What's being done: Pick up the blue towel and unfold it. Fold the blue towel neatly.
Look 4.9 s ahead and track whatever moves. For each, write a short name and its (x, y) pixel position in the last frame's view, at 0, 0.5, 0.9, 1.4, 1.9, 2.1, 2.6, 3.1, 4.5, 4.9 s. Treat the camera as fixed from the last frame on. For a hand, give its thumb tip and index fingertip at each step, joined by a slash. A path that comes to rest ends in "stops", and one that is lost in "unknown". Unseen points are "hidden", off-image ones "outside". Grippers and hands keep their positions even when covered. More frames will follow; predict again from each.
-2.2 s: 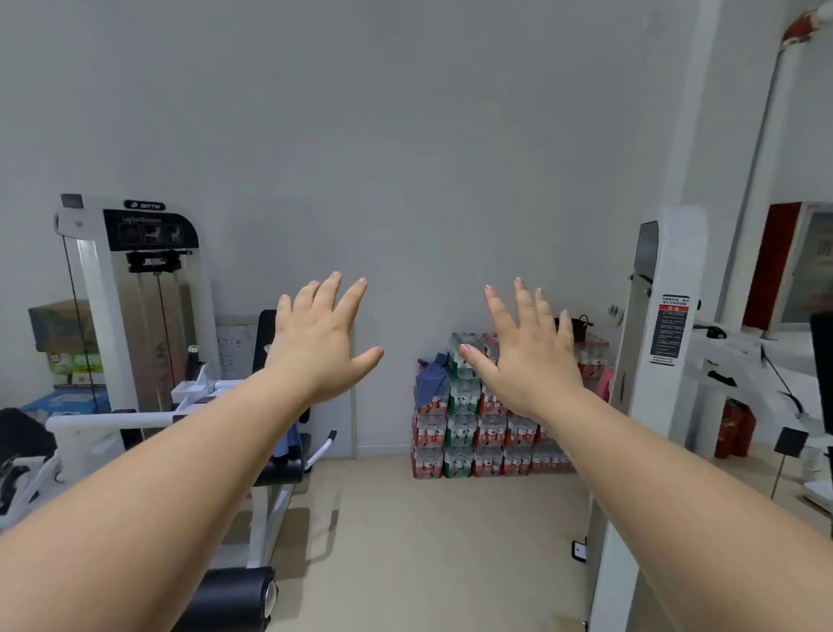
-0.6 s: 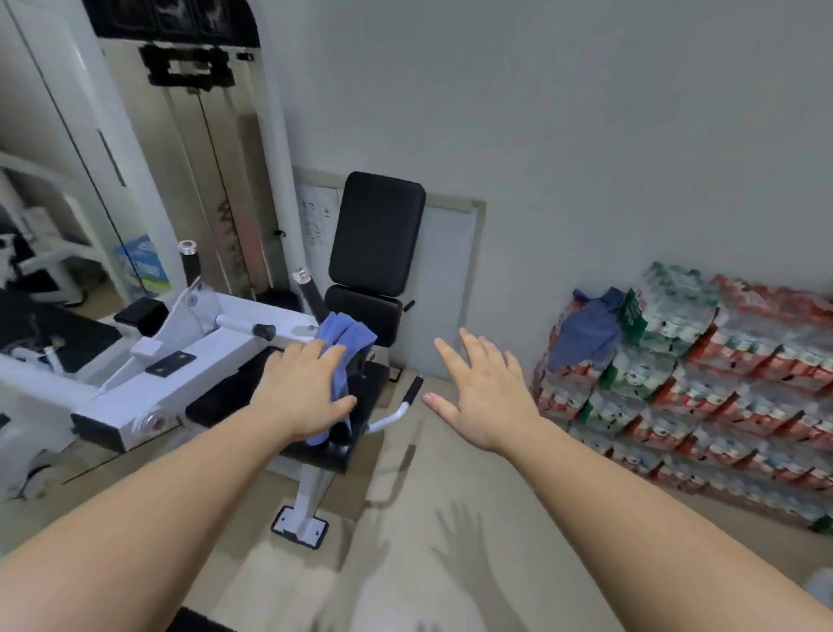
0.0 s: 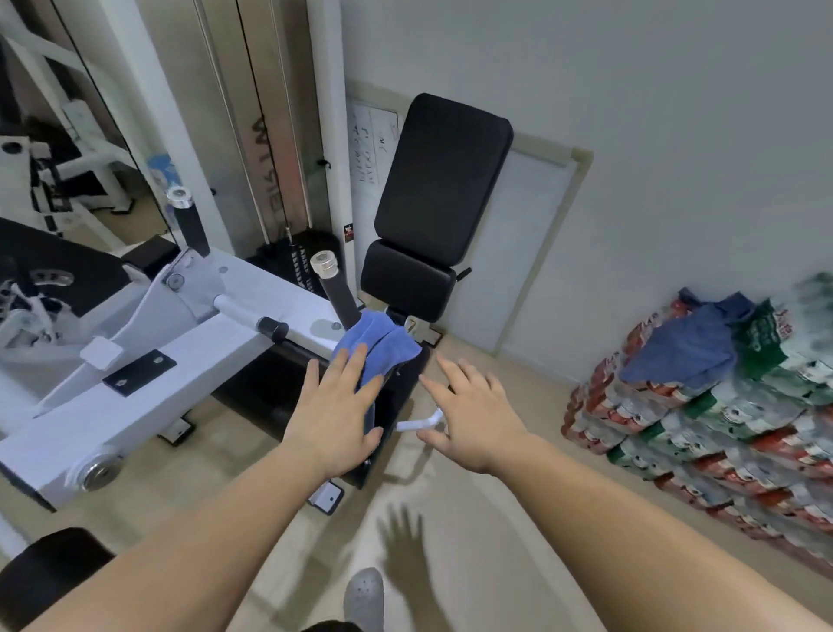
blue towel: (377, 349) (377, 349) (348, 374) (396, 373) (630, 471) (690, 517) (815, 536) (812, 467) (830, 390) outside
left hand: (383, 427)/(379, 371) (380, 426)/(376, 381) (427, 377)/(396, 358) (499, 335)/(498, 350) (746, 407)/(761, 426) outside outside outside outside outside
right hand: (418, 426)/(422, 372) (422, 402)/(407, 355) (445, 381)/(424, 357) (529, 346)/(518, 339) (767, 448)/(756, 424) outside outside outside outside outside

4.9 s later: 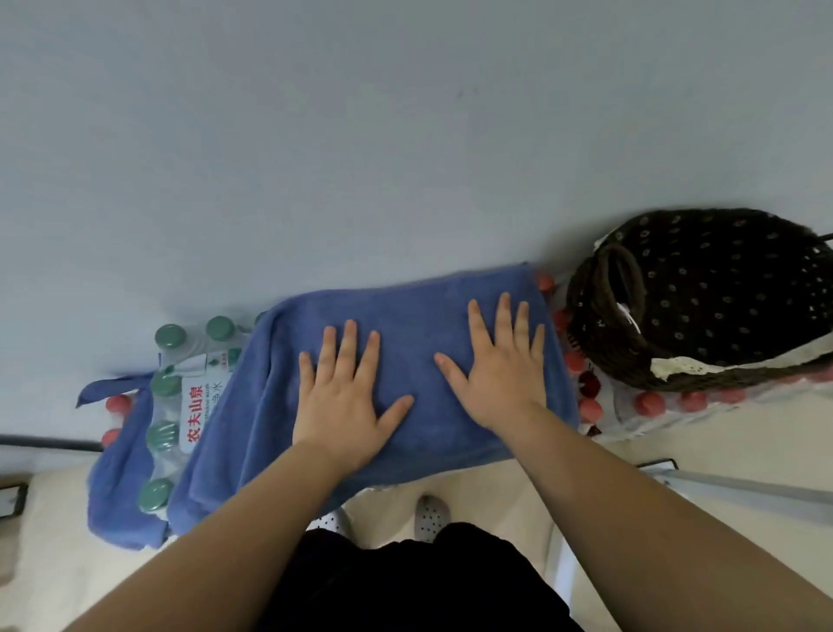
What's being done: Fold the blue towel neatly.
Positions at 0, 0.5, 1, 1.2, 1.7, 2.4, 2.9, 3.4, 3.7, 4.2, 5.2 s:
blue towel: (397, 378) (401, 385) (427, 388) (423, 393) (355, 401) (298, 413) (253, 433) (269, 426) (253, 424) (266, 426) (420, 388)
left hand: (408, 394)/(373, 330) (363, 390)/(335, 345) (214, 476)/(205, 481) (169, 445)/(181, 449) (127, 348)/(123, 350) (145, 441)/(152, 438) (131, 457)/(132, 386) (133, 491)/(129, 476) (75, 520)/(78, 520) (107, 501)/(113, 481) (448, 457)/(458, 443)
right hand: (441, 353)/(477, 300) (443, 349)/(474, 292) (314, 440)/(312, 370) (317, 441)/(314, 370) (304, 423)/(327, 355) (157, 444)/(165, 398) (104, 401)/(112, 353) (91, 366)/(132, 367) (47, 372)/(65, 362) (76, 333)/(70, 310) (428, 351)/(432, 292)

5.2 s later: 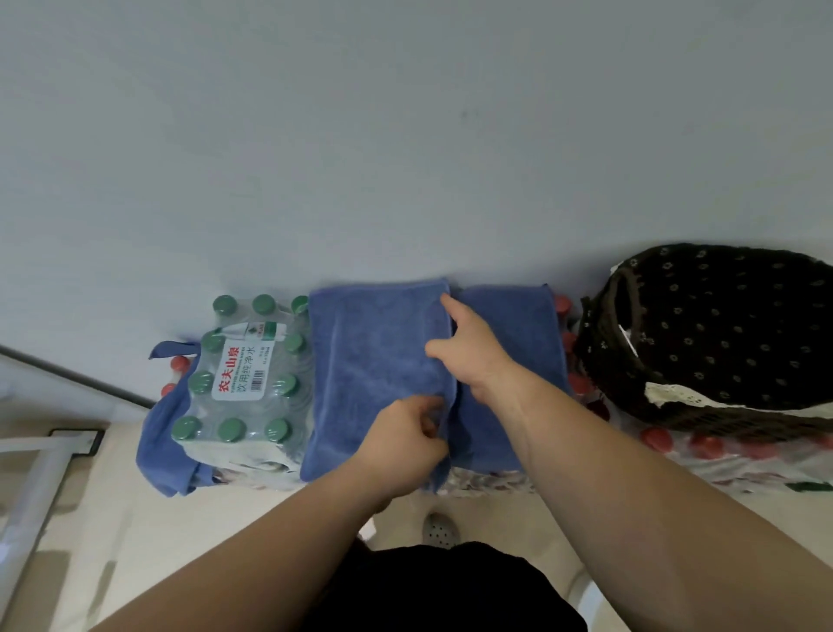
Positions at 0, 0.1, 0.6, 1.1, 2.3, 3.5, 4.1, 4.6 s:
blue towel: (416, 378) (423, 375) (452, 376) (456, 374) (393, 383) (260, 383) (291, 373) (284, 373)
left hand: (429, 444)/(441, 433) (436, 437)/(456, 402) (518, 432)/(528, 429) (362, 438)/(362, 430) (296, 459)/(296, 454) (290, 447)/(277, 443) (362, 444)/(341, 454) (343, 464)/(342, 462)
right hand: (430, 347)/(446, 296) (436, 338)/(447, 283) (496, 349)/(521, 305) (358, 349)/(365, 312) (281, 341)/(321, 298) (348, 390)/(379, 336) (352, 361)/(361, 318) (350, 355)/(357, 318)

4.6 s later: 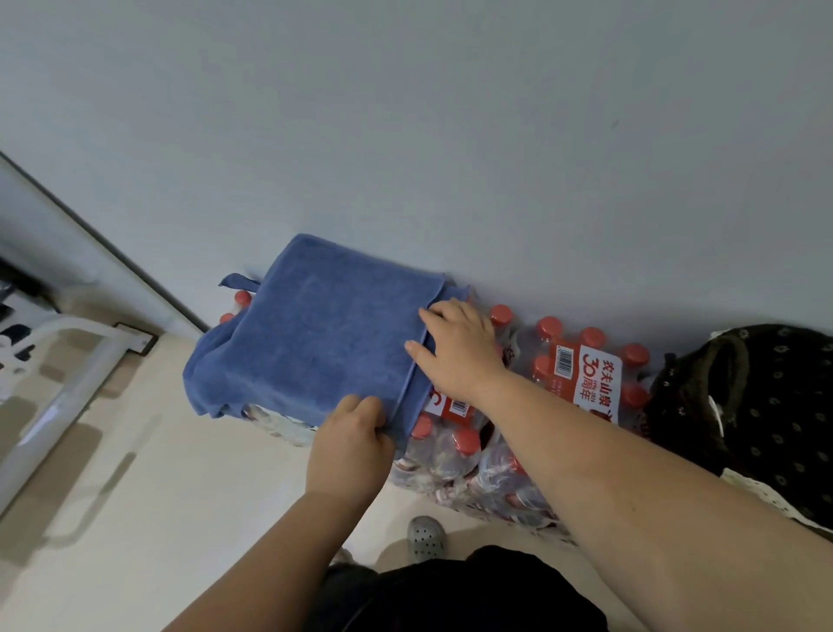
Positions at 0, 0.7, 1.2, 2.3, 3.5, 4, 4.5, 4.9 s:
blue towel: (341, 336) (342, 342) (351, 343) (323, 375) (353, 335) (324, 346) (311, 367) (311, 367)
left hand: (370, 442)/(371, 439) (393, 445)/(396, 449) (330, 383)/(315, 342) (287, 354)/(298, 314) (327, 223)/(339, 225) (261, 265)/(269, 265) (209, 356)/(217, 362) (248, 381)/(262, 345)
right hand: (407, 339)/(422, 305) (437, 357)/(454, 314) (350, 342)/(379, 294) (372, 369)/(408, 344) (462, 267)/(461, 260) (436, 338)/(427, 328) (390, 445)/(375, 437) (327, 407)/(387, 383)

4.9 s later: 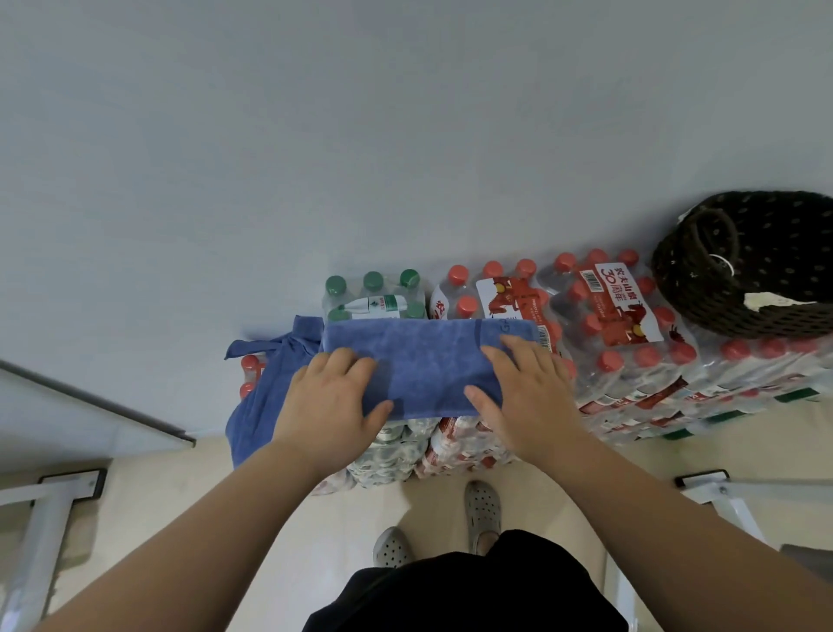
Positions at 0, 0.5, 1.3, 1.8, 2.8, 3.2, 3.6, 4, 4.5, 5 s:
blue towel: (429, 367) (441, 354) (445, 328) (445, 333) (448, 333) (464, 327) (504, 317) (521, 322) (520, 326) (533, 319)
left hand: (389, 403)/(370, 372) (424, 374)/(394, 322) (406, 367)/(384, 323) (340, 385)/(358, 354) (383, 358)/(365, 308) (418, 352)/(423, 280) (540, 344)/(535, 298) (530, 348)/(537, 332) (564, 330)/(529, 286) (549, 316)/(518, 279)
right hand: (468, 390)/(488, 353) (468, 355)/(489, 307) (509, 371)/(501, 345) (521, 350)/(523, 353) (442, 343)/(455, 298) (455, 323)/(462, 291) (576, 287)/(548, 287) (562, 307)/(538, 322) (571, 303)/(553, 323) (554, 309)/(541, 275)

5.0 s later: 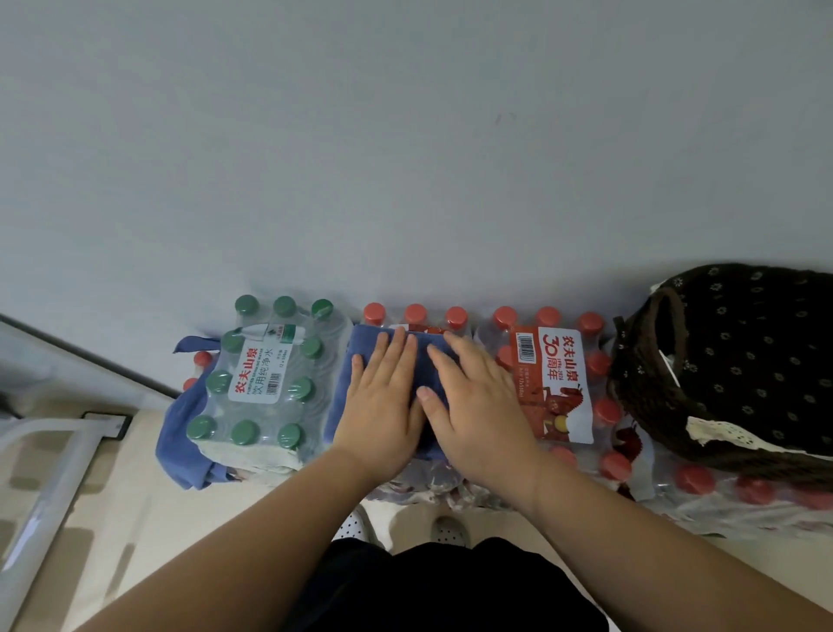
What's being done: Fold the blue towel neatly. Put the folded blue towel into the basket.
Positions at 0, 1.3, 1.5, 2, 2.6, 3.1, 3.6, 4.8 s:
blue towel: (404, 388) (382, 358) (377, 367) (405, 372) (424, 372) (411, 370) (402, 368) (772, 334)
left hand: (423, 389)/(413, 335) (358, 349)/(351, 337) (346, 356)/(344, 346) (400, 367)/(399, 359) (447, 394)/(434, 333) (440, 391)/(437, 333) (403, 382)/(408, 340) (776, 350)/(769, 276)
right hand: (420, 383)/(431, 336) (358, 404)/(390, 338) (363, 436)/(395, 371) (414, 430)/(403, 385) (428, 398)/(441, 342) (420, 390)/(439, 341) (413, 380)/(423, 338) (792, 316)/(797, 269)

